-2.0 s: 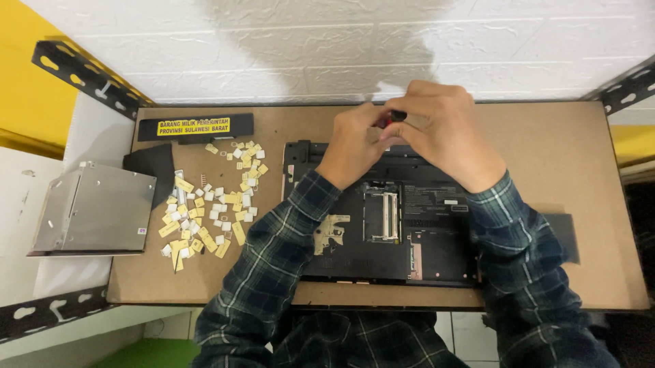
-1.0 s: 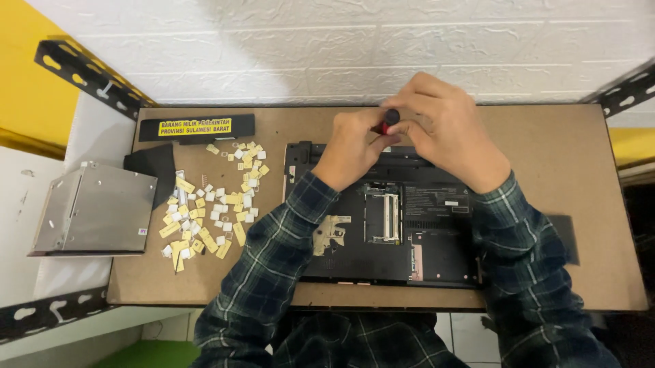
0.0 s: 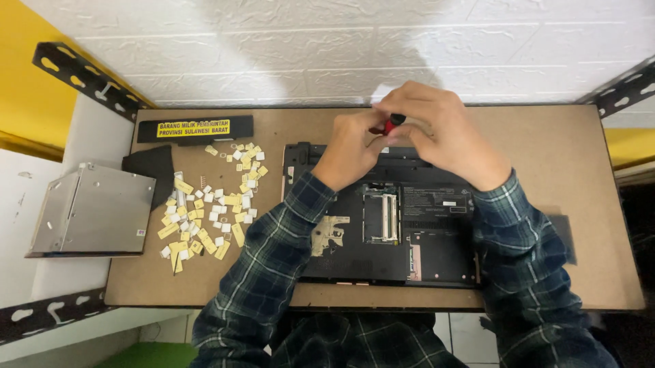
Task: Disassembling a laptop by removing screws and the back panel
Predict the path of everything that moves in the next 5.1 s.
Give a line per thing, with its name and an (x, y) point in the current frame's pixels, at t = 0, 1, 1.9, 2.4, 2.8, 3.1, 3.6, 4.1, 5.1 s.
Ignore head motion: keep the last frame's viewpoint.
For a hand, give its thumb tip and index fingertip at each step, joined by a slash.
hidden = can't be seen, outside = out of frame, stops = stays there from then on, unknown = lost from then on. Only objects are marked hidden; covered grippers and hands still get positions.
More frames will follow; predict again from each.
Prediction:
right hand: (385, 127)/(375, 111) (383, 128)/(378, 119) (383, 132)/(378, 107) (370, 128)/(366, 111) (373, 122)/(370, 110) (376, 120)/(375, 101) (385, 120)/(377, 98) (379, 126)/(378, 105) (386, 119)/(378, 107)

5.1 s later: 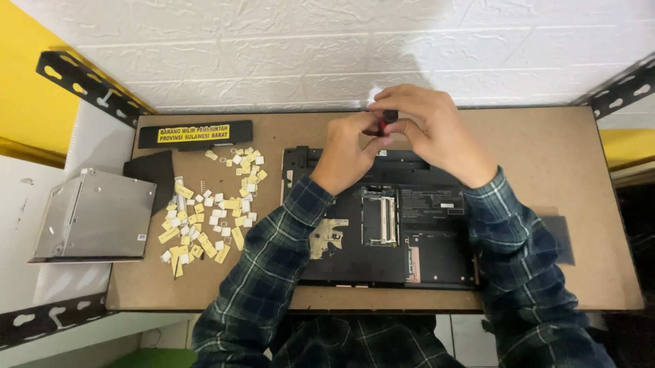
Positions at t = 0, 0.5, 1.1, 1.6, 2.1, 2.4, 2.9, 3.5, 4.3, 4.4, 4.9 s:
red and black screwdriver: (385, 125) (382, 128) (385, 124) (383, 126) (384, 124) (388, 121) (268, 89) (274, 165) (256, 166) (252, 167) (230, 167)
black laptop: (380, 218) (380, 218) (380, 218) (380, 218) (380, 218) (380, 218) (380, 218) (383, 219) (381, 205) (385, 199) (397, 189)
left hand: (391, 139)/(387, 129) (390, 143)/(384, 138) (389, 136)/(390, 134) (388, 139)/(385, 137) (392, 141)/(385, 132) (395, 139)/(391, 127) (277, 95)/(280, 83) (299, 182)/(276, 189) (293, 184)/(271, 176) (293, 187)/(269, 176) (287, 189)/(259, 174)
right hand: (382, 123)/(375, 111) (379, 131)/(372, 118) (376, 126)/(373, 113) (380, 124)/(376, 112) (376, 124)/(370, 107) (371, 130)/(379, 110) (447, 130)/(445, 102) (437, 185)/(474, 166) (456, 184)/(491, 130) (461, 176)/(482, 137) (504, 195)/(538, 152)

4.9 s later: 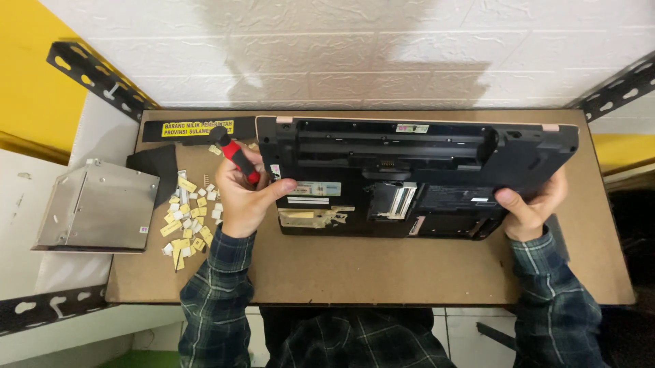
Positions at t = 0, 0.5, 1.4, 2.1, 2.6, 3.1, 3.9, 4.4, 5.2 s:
red and black screwdriver: (238, 158) (229, 173) (226, 184) (276, 141) (294, 147) (296, 153) (378, 170) (472, 145) (508, 132)
black laptop: (401, 181) (400, 184) (416, 189) (389, 187) stops
left hand: (294, 181)/(265, 166) (299, 188)/(264, 177) (309, 187)/(275, 181) (302, 157)/(288, 157) (321, 166)/(290, 170) (318, 165)/(298, 174) (385, 191)/(390, 169) (224, 174)/(220, 163) (221, 175)/(224, 166)
right hand: (503, 189)/(535, 149) (513, 175)/(529, 136) (529, 179)/(543, 146) (467, 159)/(485, 145) (471, 156)/(479, 141) (476, 157)/(475, 149) (397, 225)/(385, 156) (450, 169)/(432, 168) (494, 133)/(497, 141)

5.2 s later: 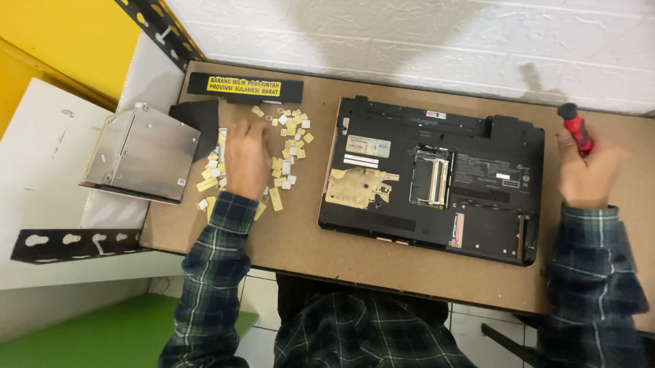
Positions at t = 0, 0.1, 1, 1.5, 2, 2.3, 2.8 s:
red and black screwdriver: (578, 133) (569, 135) (538, 128) (534, 123) (572, 120) (568, 122) (556, 123)
black laptop: (432, 179) (432, 179) (434, 178) (438, 177) (462, 167) (447, 168) (439, 174)
left hand: (263, 138)/(267, 129) (267, 133)/(274, 124) (325, 169)/(326, 171) (328, 163)/(335, 169) (347, 155)/(354, 163) (334, 149)/(340, 159) (348, 158)/(350, 163)
right hand: (562, 132)/(562, 142) (559, 136)/(562, 136) (529, 131)/(525, 123) (524, 129)/(540, 144) (547, 126)/(542, 121) (544, 127)/(539, 122) (542, 129)/(535, 122)

